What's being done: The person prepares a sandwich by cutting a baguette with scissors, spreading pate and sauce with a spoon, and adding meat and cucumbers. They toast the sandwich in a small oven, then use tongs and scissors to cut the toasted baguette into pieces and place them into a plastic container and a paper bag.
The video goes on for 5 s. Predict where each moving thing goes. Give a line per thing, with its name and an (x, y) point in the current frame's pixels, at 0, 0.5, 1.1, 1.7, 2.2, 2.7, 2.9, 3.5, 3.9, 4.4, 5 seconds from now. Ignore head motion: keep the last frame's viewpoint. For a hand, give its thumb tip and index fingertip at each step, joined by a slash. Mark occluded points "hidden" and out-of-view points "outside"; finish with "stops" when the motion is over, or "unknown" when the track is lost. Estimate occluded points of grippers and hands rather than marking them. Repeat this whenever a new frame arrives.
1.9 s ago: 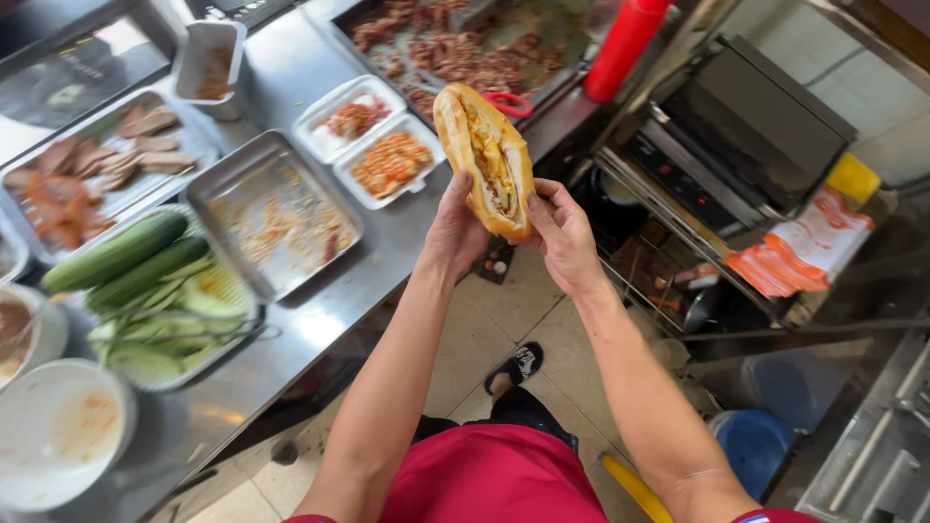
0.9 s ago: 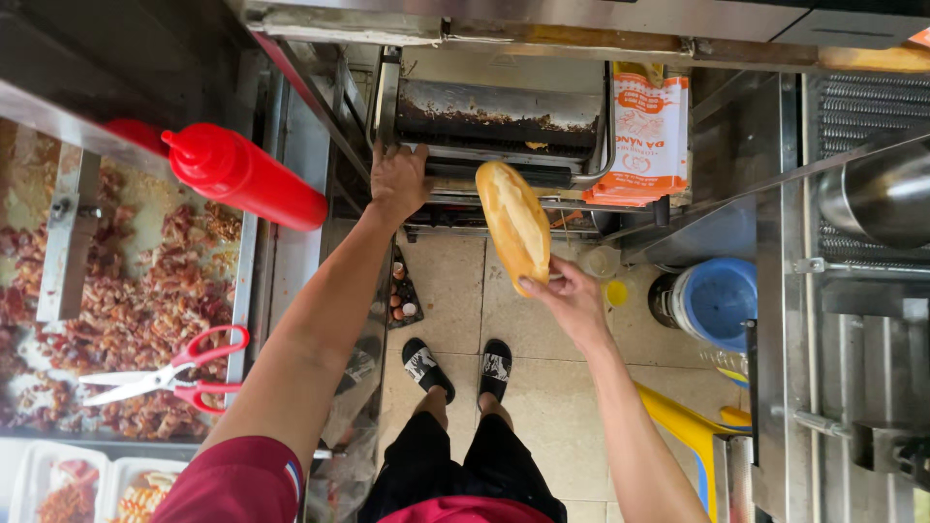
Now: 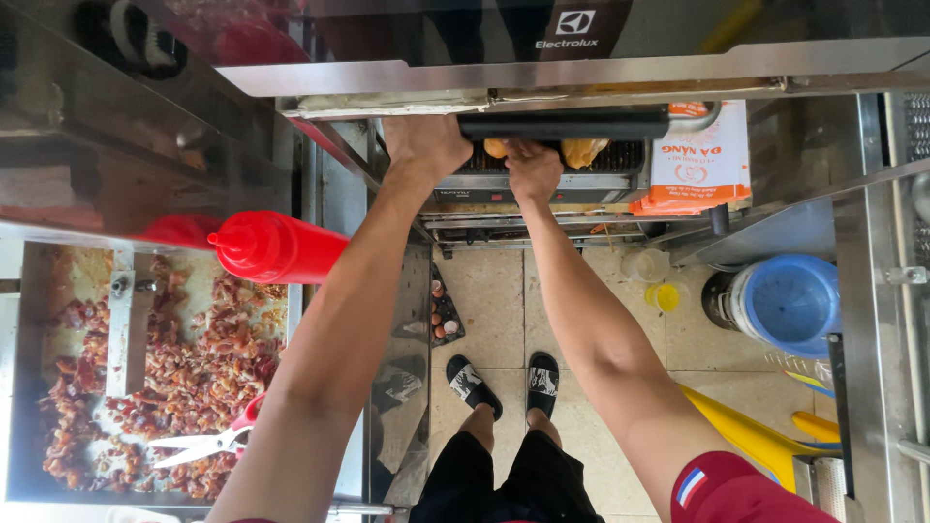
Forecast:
sandwich press lid with black handle: (552, 122) (540, 143) stops
left hand: (454, 139)/(450, 123) (466, 205)/(451, 181) (371, 435)/(348, 386) outside (644, 412)/(645, 346) (853, 228)/(838, 179) (921, 281)/(885, 215) outside outside outside outside
right hand: (501, 148)/(511, 145) (559, 247)/(560, 236) (443, 353)/(432, 340) (389, 461)/(381, 431) outside outside outside outside/(500, 474) outside outside outside

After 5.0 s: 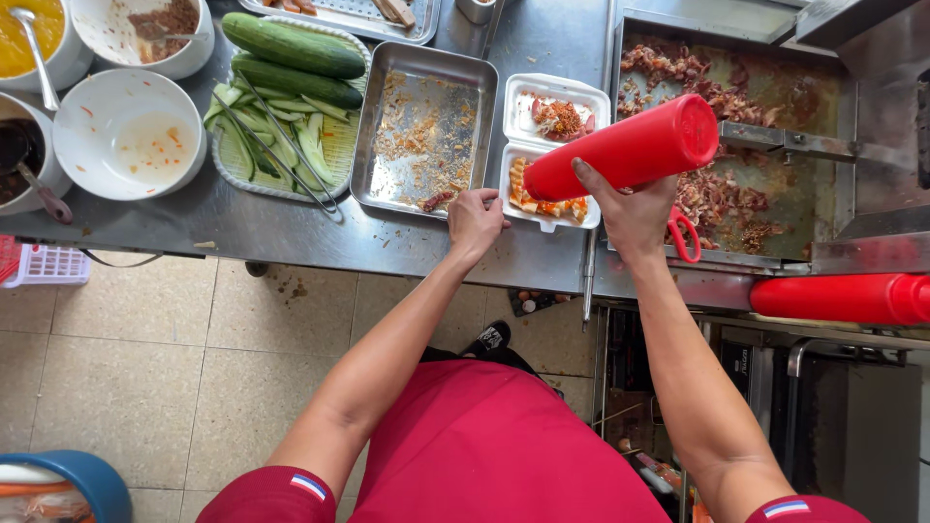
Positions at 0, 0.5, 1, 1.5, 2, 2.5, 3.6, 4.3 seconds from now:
red squeeze bottle: (625, 153) (637, 158) (679, 163) (713, 153) (691, 200) (783, 299) outside hidden
left hand: (499, 199)/(499, 196) (503, 199)/(502, 194) (505, 200)/(503, 196) (502, 204)/(502, 196) (522, 191)/(520, 194) (799, 335)/(786, 274) outside (753, 357)/(753, 349)
right hand: (579, 170)/(613, 146) (599, 163)/(632, 142) (645, 166)/(681, 146) (678, 154)/(731, 141) (707, 185)/(703, 189) (812, 360)/(726, 328) outside outside

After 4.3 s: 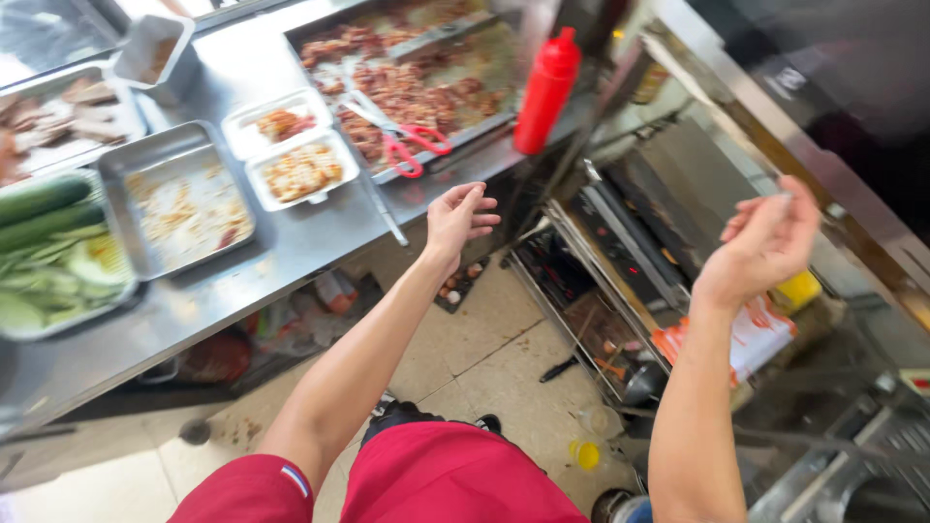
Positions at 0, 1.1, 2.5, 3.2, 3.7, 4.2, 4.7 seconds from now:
white foam clamshell container: (291, 150) (296, 183) (275, 140) (243, 156) (265, 167) (300, 157) (294, 149)
left hand: (477, 189)/(484, 187) (294, 237)/(301, 239) (193, 170)/(222, 140) (169, 159)/(196, 137) (183, 170)/(219, 151) (151, 197)/(167, 189) outside
right hand: (782, 194)/(783, 179) (293, 113)/(287, 101) (313, 61)/(287, 71) (180, 135)/(184, 122) (202, 157)/(230, 126) (264, 152)/(279, 116) (25, 189)/(23, 171)

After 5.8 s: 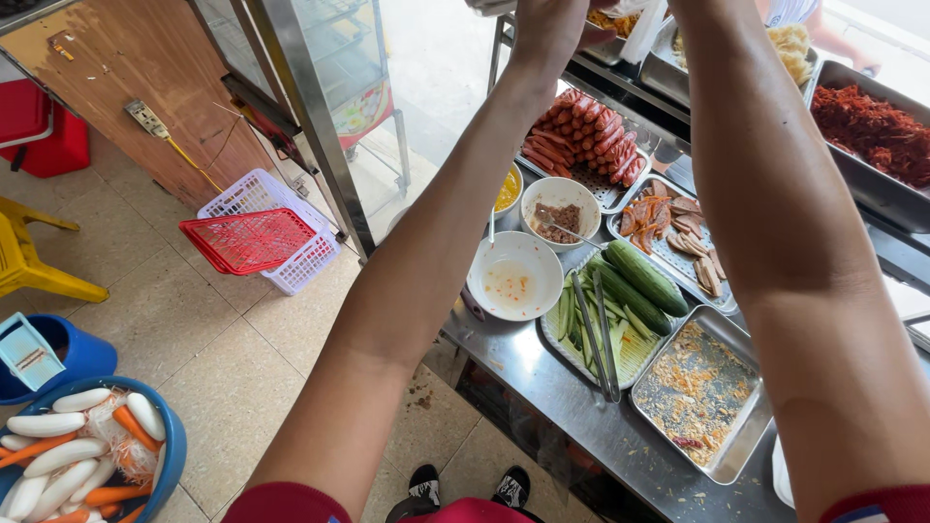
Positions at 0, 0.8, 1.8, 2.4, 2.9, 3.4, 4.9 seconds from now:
translucent plastic bag: (491, 6) hidden (488, 258) (497, 285) (682, 422) (767, 489) outside
folded translucent plastic bag: hidden (568, 193) (536, 180) (657, 250) (871, 408) outside outside
left hand: outside (587, 65)/(572, 26) (461, 203)/(474, 218) (491, 220)/(515, 235) (679, 383)/(682, 378) (754, 460)/(772, 412) (815, 506)/(809, 493)
right hand: (636, 62)/(636, 77) (735, 81)/(726, 85) (535, 221)/(557, 199) (711, 269)/(692, 262) (888, 403)/(889, 401) (832, 485)/(782, 454) outside/(813, 510)

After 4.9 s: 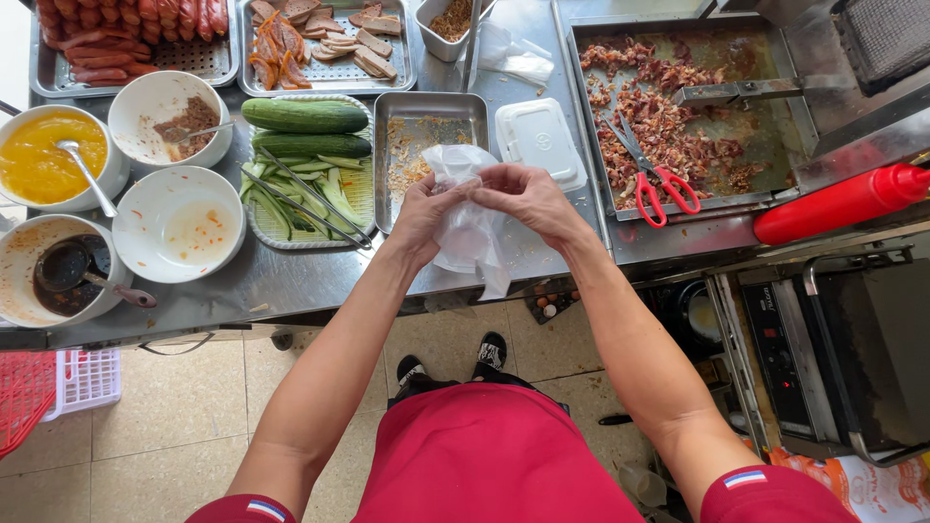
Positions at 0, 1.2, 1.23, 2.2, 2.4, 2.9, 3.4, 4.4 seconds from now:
white foam clamshell container: (539, 142) (539, 142) (539, 142) (427, 167) (436, 112) (540, 125) (561, 123) (568, 157)
translucent plastic bag: (468, 215) (448, 118) (451, 119) (415, 141) (442, 98) (548, 125) (558, 141) (604, 159)
left hand: (468, 183)/(469, 175) (384, 116)/(380, 128) (383, 116)/(380, 124) (386, 128)/(407, 107) (440, 190)/(436, 139) (553, 155)/(535, 106) (533, 115)/(516, 93) (661, 77)/(642, 80)
right hand: (481, 195)/(479, 183) (535, 108)/(550, 62) (533, 113)/(551, 69) (453, 156)/(425, 161) (469, 124)/(454, 121) (550, 142)/(548, 140) (560, 159)/(558, 160) (740, 171)/(748, 154)

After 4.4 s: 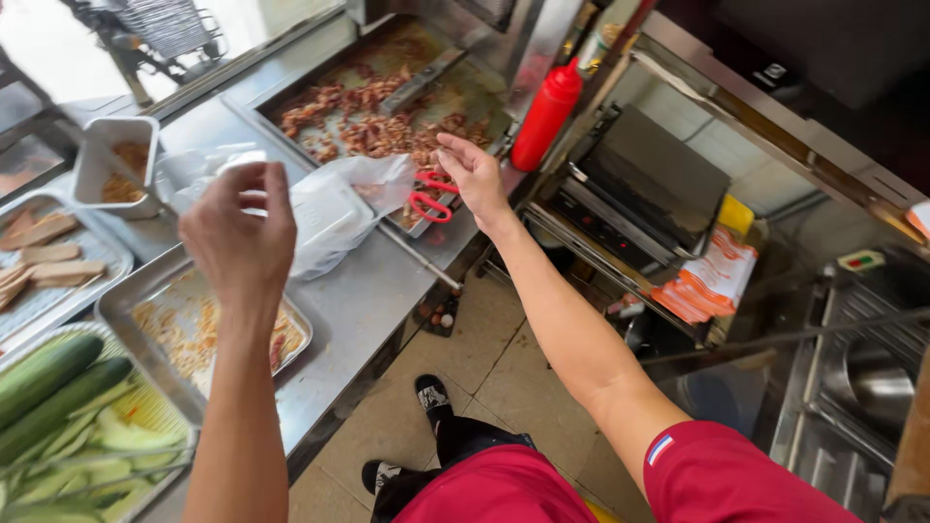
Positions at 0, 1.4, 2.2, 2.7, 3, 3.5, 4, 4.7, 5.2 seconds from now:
translucent plastic bag: (337, 211) (337, 211) (337, 211) (337, 211) (337, 211) (337, 211) (274, 251) (244, 270) (244, 270)
wooden skewers: hidden hidden hidden (629, 123) (549, 200) (397, 238) (256, 249) hidden hidden
left hand: (276, 167)/(271, 175) (616, 130)/(616, 130) (614, 137)/(614, 139) (614, 164)/(605, 162) (560, 190)/(565, 192) (384, 239)/(404, 254) (164, 260)/(173, 274) (493, 221)/(500, 214) (687, 258)/(679, 249)
right hand: (442, 156)/(439, 138) (610, 7)/(614, 8) unknown

